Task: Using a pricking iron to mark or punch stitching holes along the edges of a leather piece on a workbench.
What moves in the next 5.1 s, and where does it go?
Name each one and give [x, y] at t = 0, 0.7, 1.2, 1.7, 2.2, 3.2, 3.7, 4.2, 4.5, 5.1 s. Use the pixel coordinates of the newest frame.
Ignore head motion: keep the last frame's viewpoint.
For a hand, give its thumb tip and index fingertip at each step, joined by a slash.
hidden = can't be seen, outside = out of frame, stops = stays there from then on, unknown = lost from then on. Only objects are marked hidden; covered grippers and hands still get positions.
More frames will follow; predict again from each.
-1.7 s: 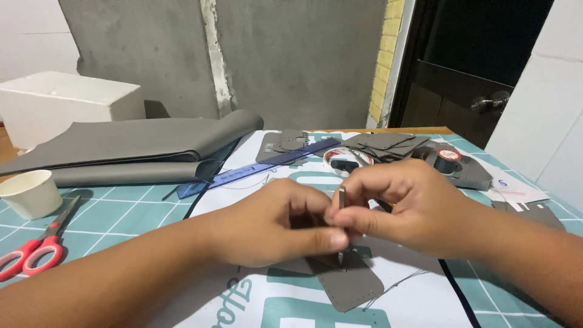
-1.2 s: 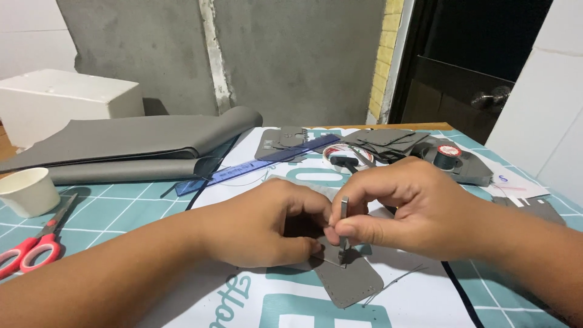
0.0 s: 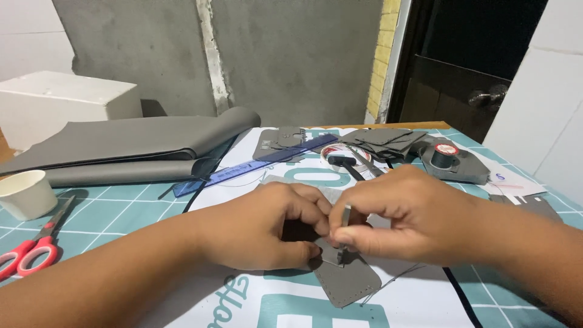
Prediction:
metal pricking iron: [343, 235] [341, 226] [346, 217] [331, 223] [334, 224] [324, 219] [322, 217] stops
layered gray leather workpiece: [328, 248] [328, 248] [328, 248] [313, 234] [319, 226] [309, 233] [342, 226] [338, 223] [340, 225] [346, 221]
left hand: [315, 254]/[336, 252] [308, 200]/[332, 205] [318, 192]/[335, 191] [327, 205]/[338, 188] [318, 195]/[335, 183] [332, 210]/[326, 201] [331, 210]/[325, 203] [327, 201]/[321, 195] [330, 211]/[298, 207] [332, 219]/[299, 217]
right hand: [340, 236]/[340, 244] [336, 228]/[341, 239] [341, 219]/[336, 231] [329, 230]/[333, 238] [329, 236]/[346, 240] [318, 239]/[322, 236] [356, 283]/[344, 227] [357, 278]/[337, 225] [354, 279]/[334, 229] [339, 185]/[311, 165]

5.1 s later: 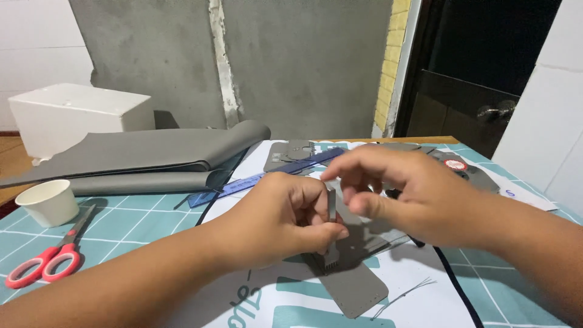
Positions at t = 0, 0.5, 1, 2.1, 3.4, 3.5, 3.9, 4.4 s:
left hand: [343, 235]/[310, 231] [341, 237]/[328, 238] [340, 252]/[332, 253] [333, 216]/[346, 201] [333, 227]/[319, 236] [338, 234]/[315, 246] [340, 247]/[332, 251] [295, 236]/[312, 245]
right hand: [351, 202]/[323, 181] [316, 204]/[321, 214] [334, 215]/[332, 225] [329, 260]/[333, 260] [349, 207]/[335, 207] [357, 186]/[338, 182] [323, 211]/[327, 223] [326, 225]/[332, 238]

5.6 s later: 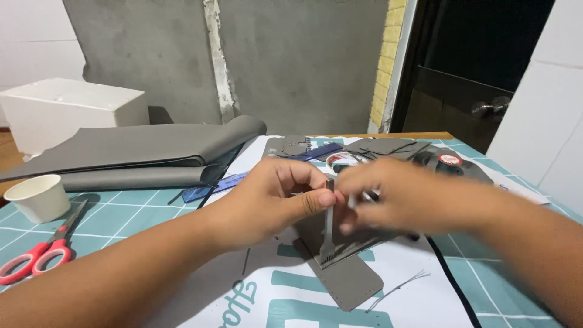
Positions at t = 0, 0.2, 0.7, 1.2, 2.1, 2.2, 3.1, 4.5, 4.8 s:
layered gray leather workpiece: [345, 237] [345, 237] [345, 237] [345, 223] [354, 231] [354, 231] [328, 234] [319, 236] [315, 230]
rounded gray leather piece with stitching holes: [345, 277] [345, 277] [347, 278] [351, 276] [359, 270] [359, 270] [359, 270] [338, 277] [339, 279]
left hand: [333, 193]/[315, 209] [329, 202]/[317, 209] [333, 231]/[331, 221] [332, 238]/[336, 226] [339, 245]/[338, 239] [340, 246]/[336, 241] [309, 253]/[331, 220] [308, 266]/[328, 219] [298, 274]/[325, 216]
right hand: [343, 224]/[342, 230] [376, 199]/[400, 207] [365, 293]/[394, 249] [370, 301]/[399, 249] [322, 199]/[323, 209] [324, 199]/[325, 214] [327, 203]/[337, 224] [319, 214]/[321, 230] [320, 225]/[325, 234]

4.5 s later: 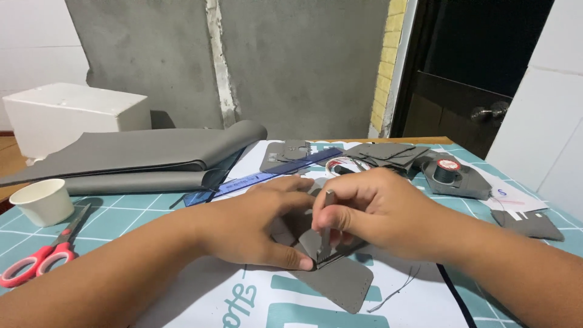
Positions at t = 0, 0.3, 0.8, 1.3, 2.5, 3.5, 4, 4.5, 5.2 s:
layered gray leather workpiece: [316, 238] [312, 233] [312, 237] [309, 235] [341, 241] [341, 241] [341, 241] [352, 233] [347, 213]
rounded gray leather piece with stitching holes: [334, 279] [335, 280] [343, 275] [342, 273] [355, 277] stops
left hand: [305, 268]/[326, 221] [295, 275]/[322, 219] [305, 283]/[322, 230] [303, 263]/[327, 219] [332, 208]/[352, 194] [333, 222]/[318, 224] [335, 232]/[313, 229] [334, 232]/[319, 229] [333, 234]/[317, 231]
right hand: [316, 217]/[318, 233] [317, 228]/[322, 236] [313, 219]/[320, 231] [314, 228]/[324, 239] [324, 236]/[322, 246] [366, 248]/[349, 227] [344, 212]/[350, 219] [328, 224]/[365, 205] [332, 212]/[332, 158]

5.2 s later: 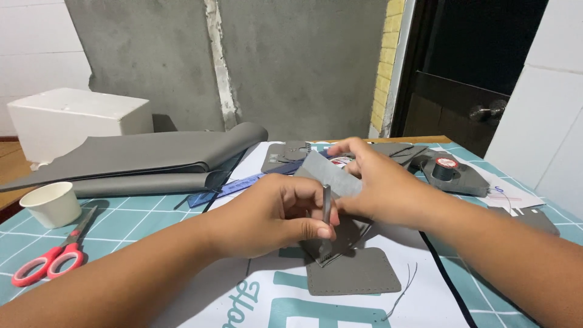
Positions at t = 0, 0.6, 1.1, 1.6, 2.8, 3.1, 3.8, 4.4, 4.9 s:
metal pricking iron: [326, 223] [325, 223] [324, 219] [323, 214] stops
layered gray leather workpiece: [343, 211] [345, 217] [343, 223] [344, 218] [343, 209] [342, 211] [341, 218] [342, 224] [342, 224]
rounded gray leather piece with stitching holes: [353, 272] [353, 272] [347, 271] [338, 255] [342, 255] [342, 255] [336, 250] stops
left hand: [330, 233]/[315, 230] [327, 229]/[316, 225] [328, 225]/[319, 222] [328, 221]/[322, 218] [324, 226]/[327, 217] [325, 223]/[322, 216] [324, 223]/[321, 217] [327, 225]/[324, 224] [325, 229]/[327, 224]
right hand: [330, 211]/[330, 159] [342, 208]/[324, 192] [365, 302]/[345, 222] [348, 272]/[336, 222] [347, 190]/[360, 193] [339, 231]/[334, 192] [345, 259]/[335, 226] [320, 190]/[309, 186] [310, 189]/[315, 209]

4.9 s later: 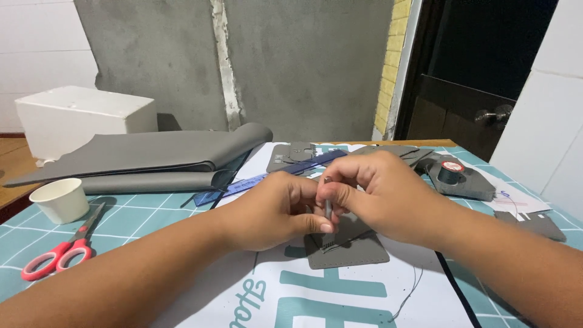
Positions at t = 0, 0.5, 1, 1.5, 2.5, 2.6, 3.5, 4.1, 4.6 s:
left hand: [333, 229]/[335, 224] [334, 233]/[334, 228] [334, 233]/[333, 233] [333, 232]/[321, 231] [335, 218]/[338, 223] [334, 218]/[323, 228] [335, 224]/[321, 226] [333, 223]/[321, 229] [334, 229]/[320, 235]
right hand: [319, 189]/[324, 209] [322, 193]/[324, 210] [322, 197]/[322, 219] [327, 188]/[319, 182] [329, 189]/[321, 185] [327, 189]/[322, 183] [327, 187]/[332, 184] [327, 188]/[331, 186] [327, 189]/[336, 191]

